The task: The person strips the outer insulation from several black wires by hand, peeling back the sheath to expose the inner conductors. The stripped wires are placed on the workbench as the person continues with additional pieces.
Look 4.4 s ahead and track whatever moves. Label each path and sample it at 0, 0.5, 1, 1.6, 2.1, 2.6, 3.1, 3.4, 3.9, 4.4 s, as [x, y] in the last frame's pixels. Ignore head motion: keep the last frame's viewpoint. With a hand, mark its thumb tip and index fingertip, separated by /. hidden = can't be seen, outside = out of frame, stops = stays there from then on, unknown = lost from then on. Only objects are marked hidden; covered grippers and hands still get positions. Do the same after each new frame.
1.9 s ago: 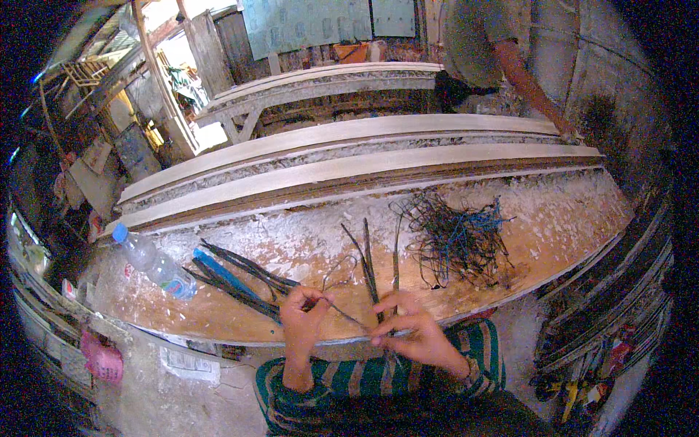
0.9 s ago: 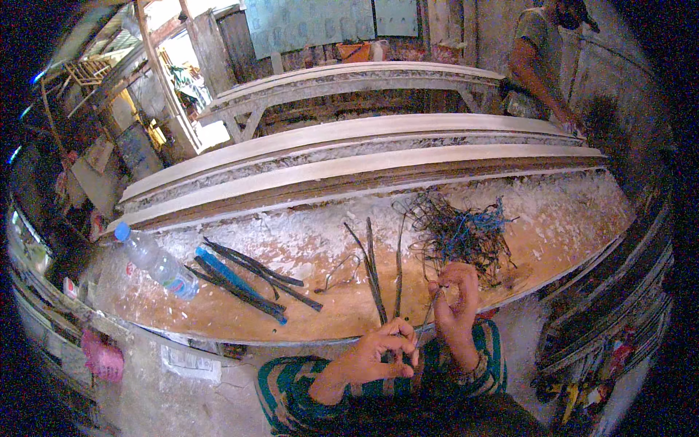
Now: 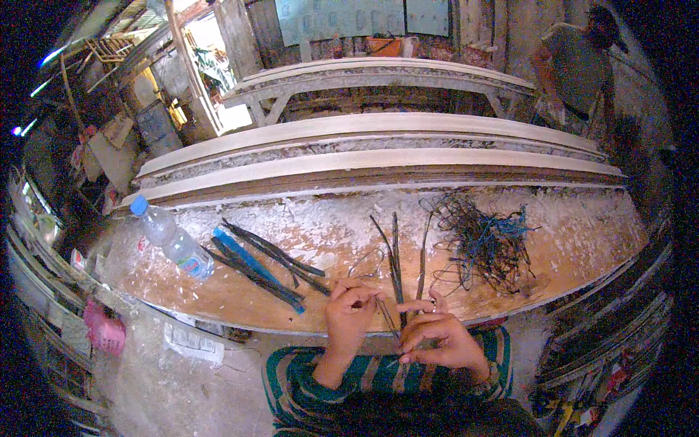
thin black wire strip: [389, 319] [423, 318] [443, 313] [381, 310] [417, 309] [453, 309] [401, 308] [361, 313] [461, 278] hidden
left hand: [375, 297]/[376, 291] [410, 328]/[412, 322] [432, 358]/[432, 352] [367, 292]/[366, 289] [400, 311]/[402, 305] [444, 369]/[438, 369] [371, 302]/[369, 299] [343, 282]/[340, 285] [381, 303]/[387, 294] [399, 319]/[408, 313]
right hand: [404, 363]/[403, 353] [435, 299]/[436, 294] [462, 284]/[459, 278] [430, 349]/[411, 349] [430, 323]/[437, 319] [458, 285]/[462, 274] [436, 322]/[435, 317] [391, 348]/[392, 344] [483, 275]/[486, 265] [432, 311]/[429, 296]

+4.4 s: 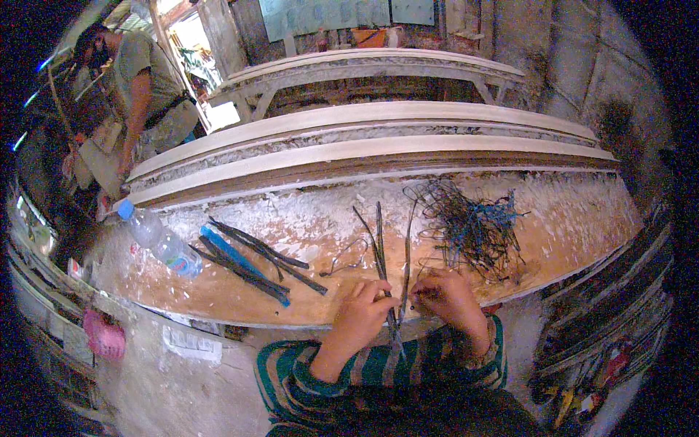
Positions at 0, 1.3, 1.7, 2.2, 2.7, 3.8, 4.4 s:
thin black wire strip: [378, 260] [374, 296] [397, 296] [418, 278] [437, 286] [377, 214] [339, 239]
left hand: [386, 310]/[395, 303] [382, 300]/[386, 292] [360, 299]/[371, 284] [336, 291]/[349, 274] [381, 311]/[389, 292] [380, 292]/[378, 291] [380, 291]/[381, 293]
right hand: [420, 300]/[416, 285] [415, 321]/[427, 318] [468, 293]/[466, 304] [513, 281]/[502, 266] [543, 268]/[533, 240] [412, 289]/[421, 285] [397, 300]/[394, 288]

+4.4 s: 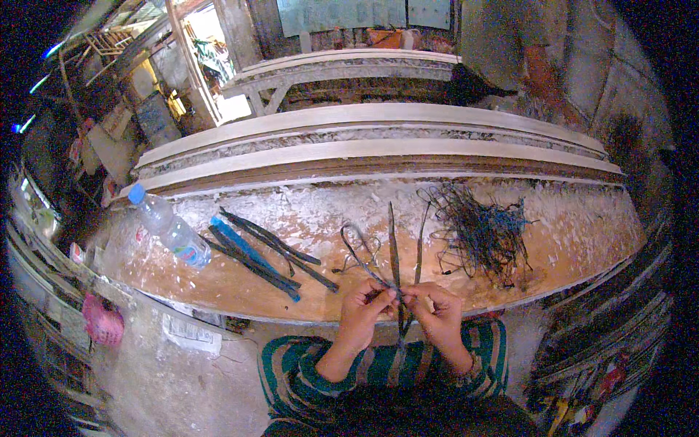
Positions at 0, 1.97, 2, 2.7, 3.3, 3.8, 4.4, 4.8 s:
thin black wire strip: [353, 236] [328, 242] [328, 242] [338, 257] [414, 256] [433, 264] [429, 273] [418, 281]
left hand: [391, 290]/[392, 292] [377, 286]/[378, 283] [377, 287]/[378, 283] [376, 286]/[381, 288] [395, 304]/[389, 294] [400, 311]/[387, 285] [396, 308]/[391, 291] [395, 311]/[383, 287]
right hand: [408, 299]/[405, 288] [399, 314]/[395, 302] [399, 314]/[395, 301] [400, 308]/[397, 299] [408, 313]/[406, 306] [412, 316]/[405, 312] [406, 306]/[408, 304] [407, 304]/[410, 300]

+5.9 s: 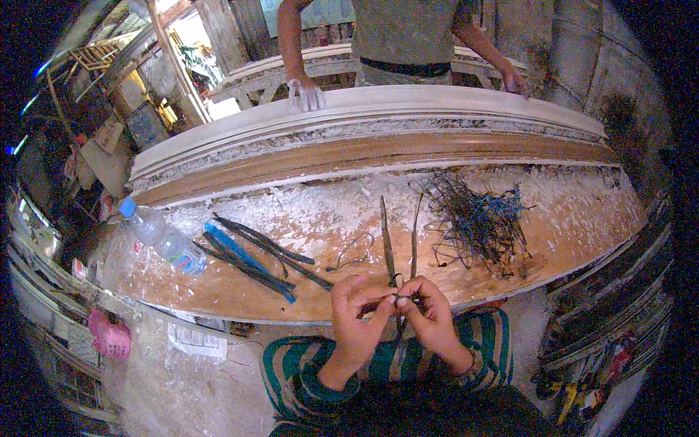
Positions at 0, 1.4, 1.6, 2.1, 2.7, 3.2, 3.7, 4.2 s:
thin black wire strip: [398, 283] [398, 304] [397, 302] [395, 295] [381, 296] [400, 291] [384, 289] [399, 299]
left hand: [385, 298]/[373, 282] [392, 307]/[394, 295] [392, 312]/[394, 302] [384, 298]/[387, 299] [391, 303]/[385, 278] [391, 309]/[394, 286] [360, 282]/[358, 273] [384, 297]/[381, 295]
right hand: [400, 300]/[401, 296] [401, 307]/[403, 304] [400, 314]/[407, 307] [398, 314]/[416, 308] [407, 303]/[415, 292] [400, 302]/[402, 283] [429, 301]/[425, 287] [418, 304]/[425, 280]

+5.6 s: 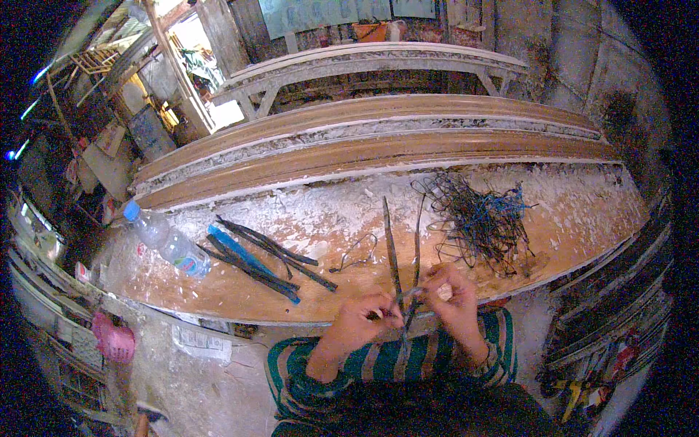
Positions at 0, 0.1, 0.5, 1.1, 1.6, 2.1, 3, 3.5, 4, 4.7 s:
thin black wire strip: [406, 297] [434, 305] [390, 286] [400, 304] [409, 290] [370, 307] [402, 285] [375, 306] [441, 297] [373, 307]
left hand: [396, 319]/[394, 313] [419, 339]/[412, 331] [366, 284]/[357, 287] [381, 298]/[379, 292] [386, 303]/[375, 301] [355, 278]/[353, 276] [377, 292]/[368, 294] [359, 281]/[358, 279] [430, 339]/[419, 331] [360, 284]/[355, 285]
right hand: [422, 294]/[428, 291] [440, 276]/[448, 274] [424, 296]/[423, 287] [405, 321]/[405, 315] [438, 278]/[440, 271] [393, 351]/[384, 340] [437, 283]/[435, 276] [392, 343]/[391, 338] [450, 263]/[458, 259] [401, 353]/[399, 344]

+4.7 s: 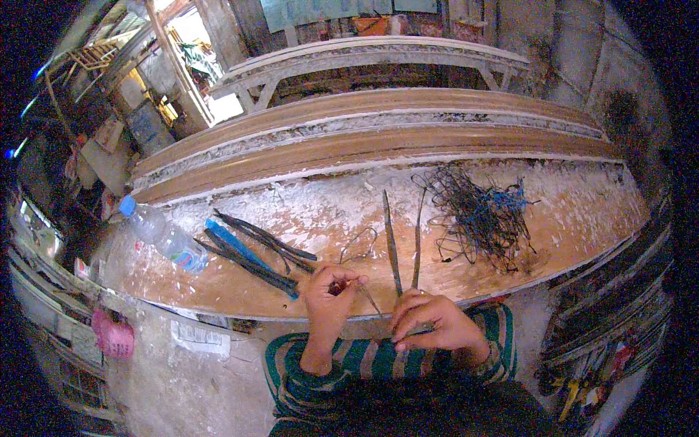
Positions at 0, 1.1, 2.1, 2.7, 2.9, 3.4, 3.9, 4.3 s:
thin black wire strip: [372, 303] [371, 305] [422, 300] [371, 301] [395, 308] [440, 303] [417, 294] [376, 284]
left hand: [359, 279]/[355, 280] [358, 276]/[351, 278] [409, 327]/[395, 325] [356, 276]/[354, 274] [371, 289]/[372, 287] [436, 363]/[431, 356] [390, 310]/[390, 306] [344, 272]/[341, 278]
right hand: [401, 351]/[398, 341] [397, 351]/[391, 341] [435, 268]/[437, 263] [401, 342]/[400, 333] [419, 333]/[428, 326] [442, 267]/[454, 267] [441, 276]/[444, 273] [416, 302]/[417, 298]

